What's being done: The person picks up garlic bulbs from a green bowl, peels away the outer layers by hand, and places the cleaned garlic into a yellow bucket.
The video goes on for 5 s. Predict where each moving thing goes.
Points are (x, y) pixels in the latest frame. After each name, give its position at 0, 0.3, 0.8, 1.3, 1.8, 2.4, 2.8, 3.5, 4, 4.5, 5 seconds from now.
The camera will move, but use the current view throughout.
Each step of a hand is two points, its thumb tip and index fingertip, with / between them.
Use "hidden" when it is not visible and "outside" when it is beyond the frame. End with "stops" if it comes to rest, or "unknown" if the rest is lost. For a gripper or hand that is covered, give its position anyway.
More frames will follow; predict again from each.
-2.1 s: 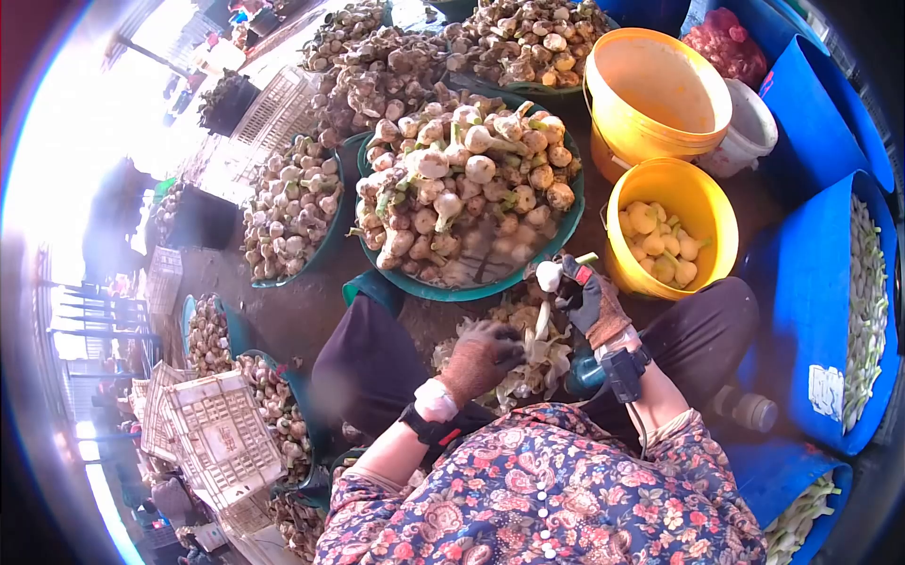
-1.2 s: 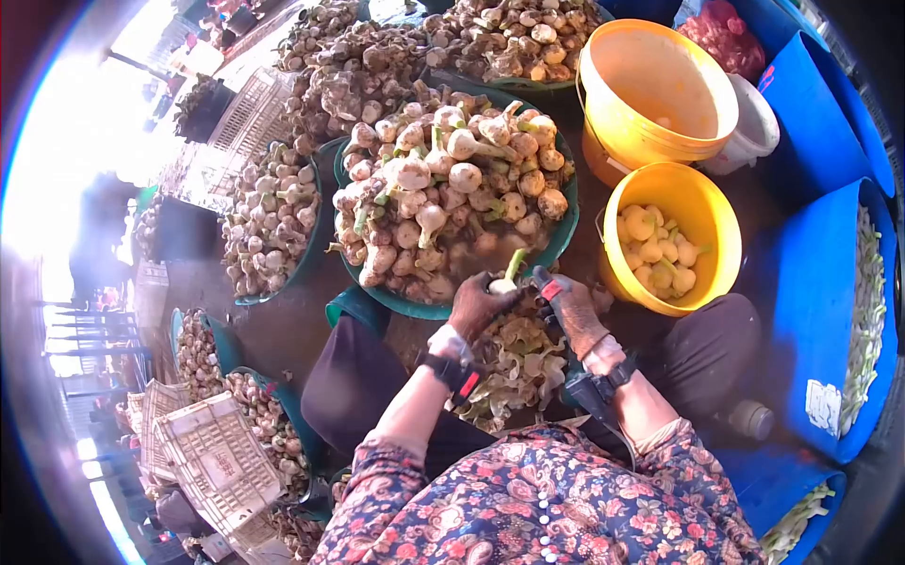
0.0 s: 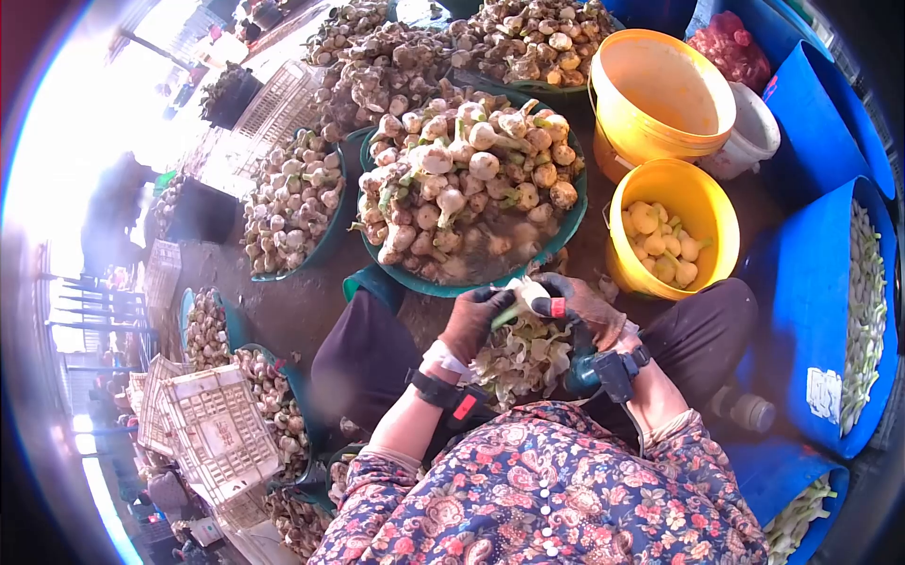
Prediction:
garlic bulb with green stem: (527, 295) (513, 294) (560, 260) (690, 69) hidden hidden hidden hidden hidden hidden hidden
garlic bulb: hidden hidden hidden hidden (534, 288) (547, 302) (528, 285) (564, 266) (673, 69) hidden hidden
garlic bulb: hidden hidden hidden hidden hidden hidden hidden hidden hidden (531, 281) (532, 301)
left hand: (512, 297)/(516, 294) (511, 311)/(510, 295) (493, 371)/(479, 356) (532, 254)/(516, 252) (548, 302)/(534, 268) (536, 315)/(538, 293) (513, 297)/(514, 276) (508, 336)/(494, 310) (541, 226)/(526, 219) (542, 294)/(526, 262) (542, 317)/(531, 288)
right hand: (536, 298)/(528, 289) (534, 301)/(518, 283) (587, 243)/(583, 267) (695, 155)/(651, 146) (539, 270)/(551, 275) (551, 276)/(541, 299) (540, 300)/(537, 266) (589, 247)/(581, 261) (604, 218)/(577, 231) (547, 259)/(547, 277) (545, 277)/(550, 292)

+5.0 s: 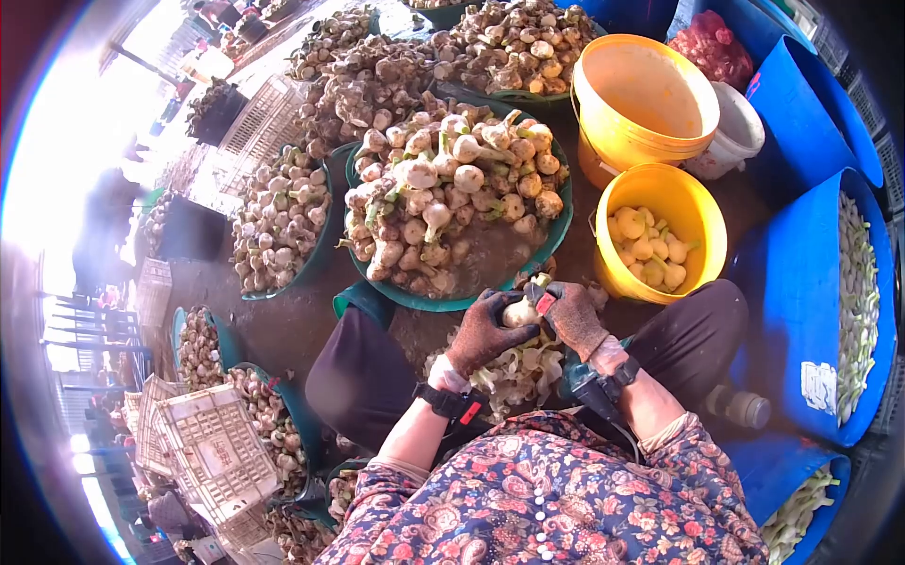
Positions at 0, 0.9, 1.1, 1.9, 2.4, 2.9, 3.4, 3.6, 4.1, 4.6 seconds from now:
garlic bulb: (520, 314) (537, 313) (522, 306) (513, 291) (517, 291) (516, 296) (539, 301) (543, 294) hidden hidden
left hand: (531, 329)/(520, 300) (525, 326)/(524, 317) (513, 323)/(514, 306) (511, 310)/(491, 281) (494, 297)/(498, 293) (500, 312)/(492, 288) (495, 370)/(485, 359) (501, 348)/(484, 327) (526, 251)/(518, 250) (533, 212)/(524, 214)
right hand: (532, 289)/(538, 304) (533, 301)/(528, 310) (535, 306)/(518, 284) (541, 284)/(535, 282) (540, 305)/(530, 283) (541, 299)/(532, 282) (561, 267)/(552, 276) (572, 262)/(560, 270) (575, 243)/(550, 270) (565, 253)/(552, 272)

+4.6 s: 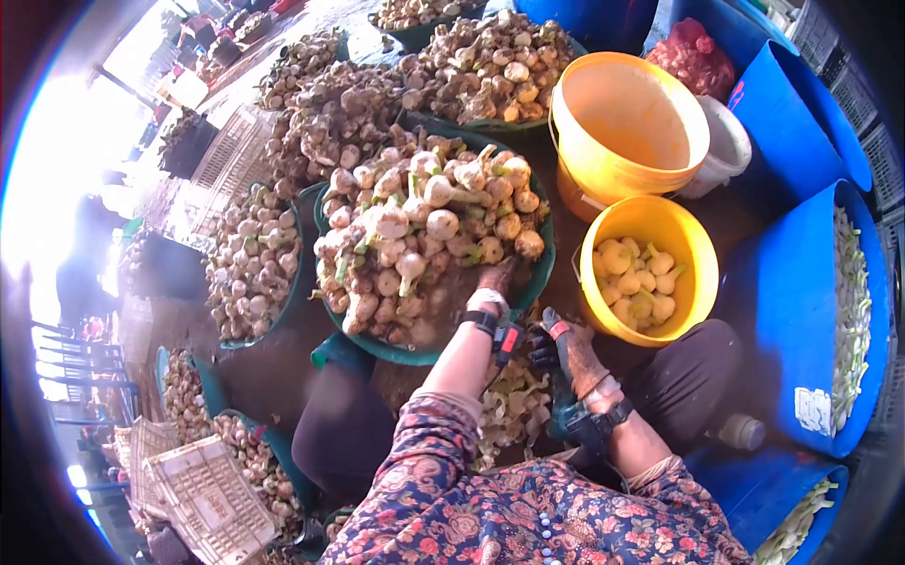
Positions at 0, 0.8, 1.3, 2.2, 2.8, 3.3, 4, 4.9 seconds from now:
garlic bulb: hidden (511, 360) (510, 365) (483, 376) (581, 271) hidden hidden hidden
large garlic bulb: (529, 244) (529, 244) (529, 244) (529, 244) (529, 244) (524, 286) (514, 362) (521, 363)
left hand: (512, 254)/(503, 254) (524, 377)/(500, 337) (523, 384)/(501, 348) (470, 362)/(474, 362) (462, 400)/(468, 382) (536, 255)/(544, 235) (530, 387)/(505, 346) (508, 376)/(509, 361)
right hand: (549, 308)/(536, 326) (526, 335)/(521, 344) (528, 343)/(508, 357) (511, 398)/(488, 377) (626, 264)/(600, 264) (589, 276)/(569, 294) (522, 346)/(531, 359) (546, 364)/(526, 344)

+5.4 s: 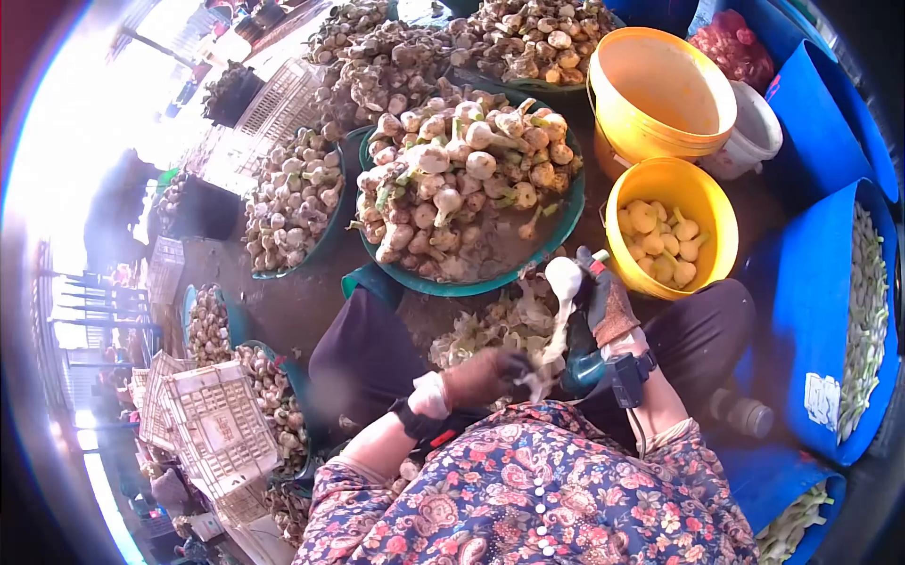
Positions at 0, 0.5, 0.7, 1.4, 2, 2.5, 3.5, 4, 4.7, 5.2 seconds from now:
large garlic bulb: (564, 277) (573, 269) (579, 283) (584, 263) hidden hidden hidden hidden hidden hidden
garlic bulb: hidden hidden hidden hidden (535, 284) (528, 298) (522, 296) (537, 307) (535, 293) (610, 228)
left hand: (522, 374)/(528, 364) (548, 289)/(546, 279) (548, 291)/(548, 283) (464, 230)/(434, 221) (537, 308)/(525, 261) (529, 320)/(505, 282) (518, 319)/(513, 288) (524, 313)/(522, 304) (473, 309)/(486, 302) (500, 316)/(489, 290)
right hand: (581, 254)/(572, 257) (592, 255)/(570, 252) (569, 273)/(568, 276) (602, 236)/(584, 235) (541, 282)/(534, 278) (529, 278)/(534, 290) (544, 271)/(527, 286) (536, 282)/(527, 307) (557, 270)/(548, 275) (651, 219)/(609, 215)

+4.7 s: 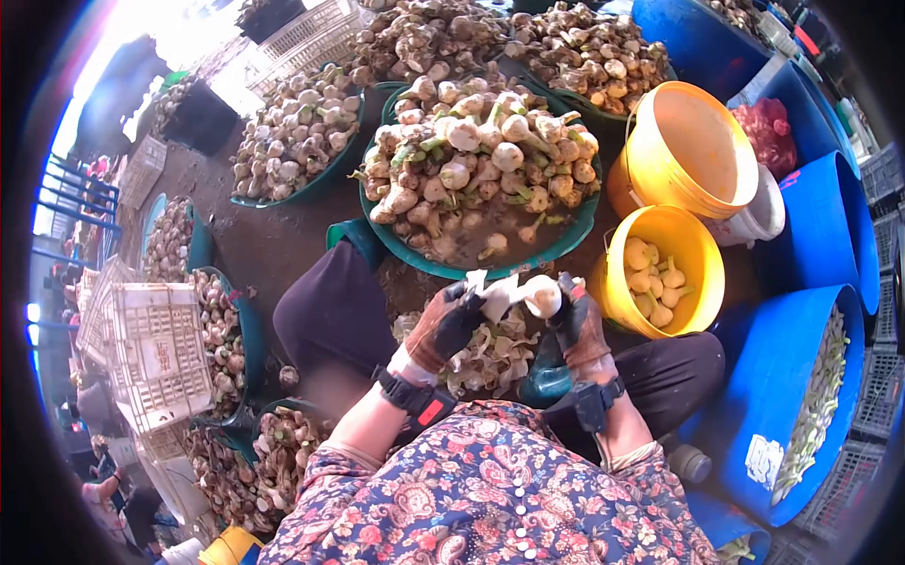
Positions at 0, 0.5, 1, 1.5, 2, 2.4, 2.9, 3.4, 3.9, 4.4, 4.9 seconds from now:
garlic bulb: (542, 295) (620, 262) (758, 263) stops
garlic bulb: (496, 244) (496, 244) (528, 291) (509, 300) (521, 309) (522, 306) (531, 303) (530, 301) (529, 293) (532, 297) (539, 289)
left hand: (478, 295)/(490, 292) (493, 309)/(485, 281) (530, 280)/(534, 257) (530, 320)/(527, 281) (531, 324)/(531, 282) (518, 315)/(524, 302) (507, 329)/(514, 316) (538, 304)/(542, 277) (523, 293)/(525, 278) (526, 296)/(522, 281) (530, 296)/(522, 282)
right hand: (564, 280)/(552, 282) (665, 260)/(632, 245) (541, 270)/(537, 265) (532, 295)/(544, 300) (558, 287)/(529, 315) (546, 316)/(530, 292) (568, 285)/(562, 294) (564, 284)/(560, 279) (560, 287)/(561, 286) (540, 304)/(550, 295) (577, 277)/(570, 286)

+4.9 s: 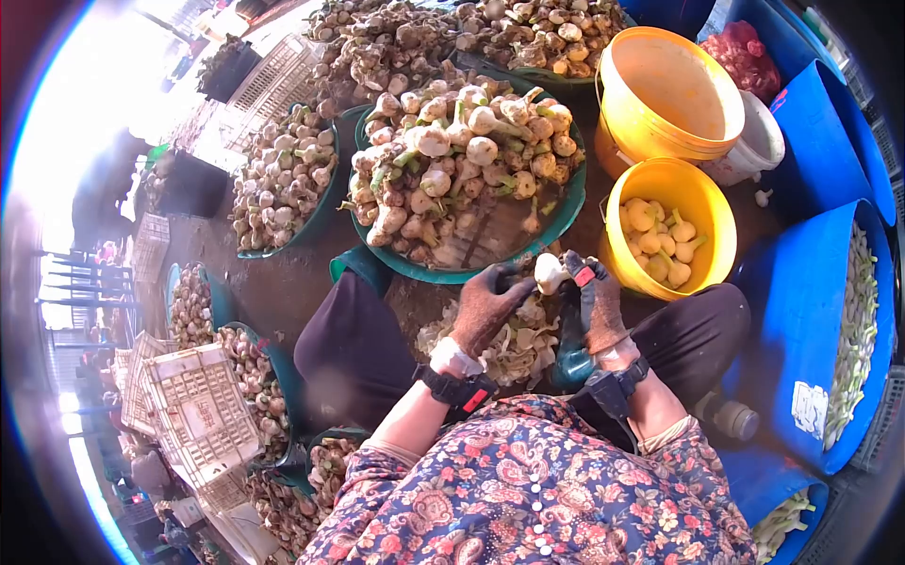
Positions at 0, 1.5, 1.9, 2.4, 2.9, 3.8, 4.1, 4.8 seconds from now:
garlic bulb: (549, 273) (690, 50) hidden hidden hidden hidden hidden hidden
small garlic bulb: (532, 223) hidden (542, 266) (550, 285) (536, 299) (535, 276) (537, 283) (571, 269)
left hand: (527, 287)/(518, 274) (546, 222)/(535, 222) (555, 276)/(542, 250) (548, 301)/(531, 253) (520, 296)/(526, 299) (527, 297)/(522, 270) (530, 293)/(531, 274) (518, 375)/(512, 348)
right hand: (570, 257)/(566, 267) (659, 187)/(615, 199) (555, 254)/(562, 265) (552, 283)/(544, 286) (537, 293)/(530, 277) (554, 268)/(547, 262) (550, 275)/(542, 269) (588, 249)/(581, 260)

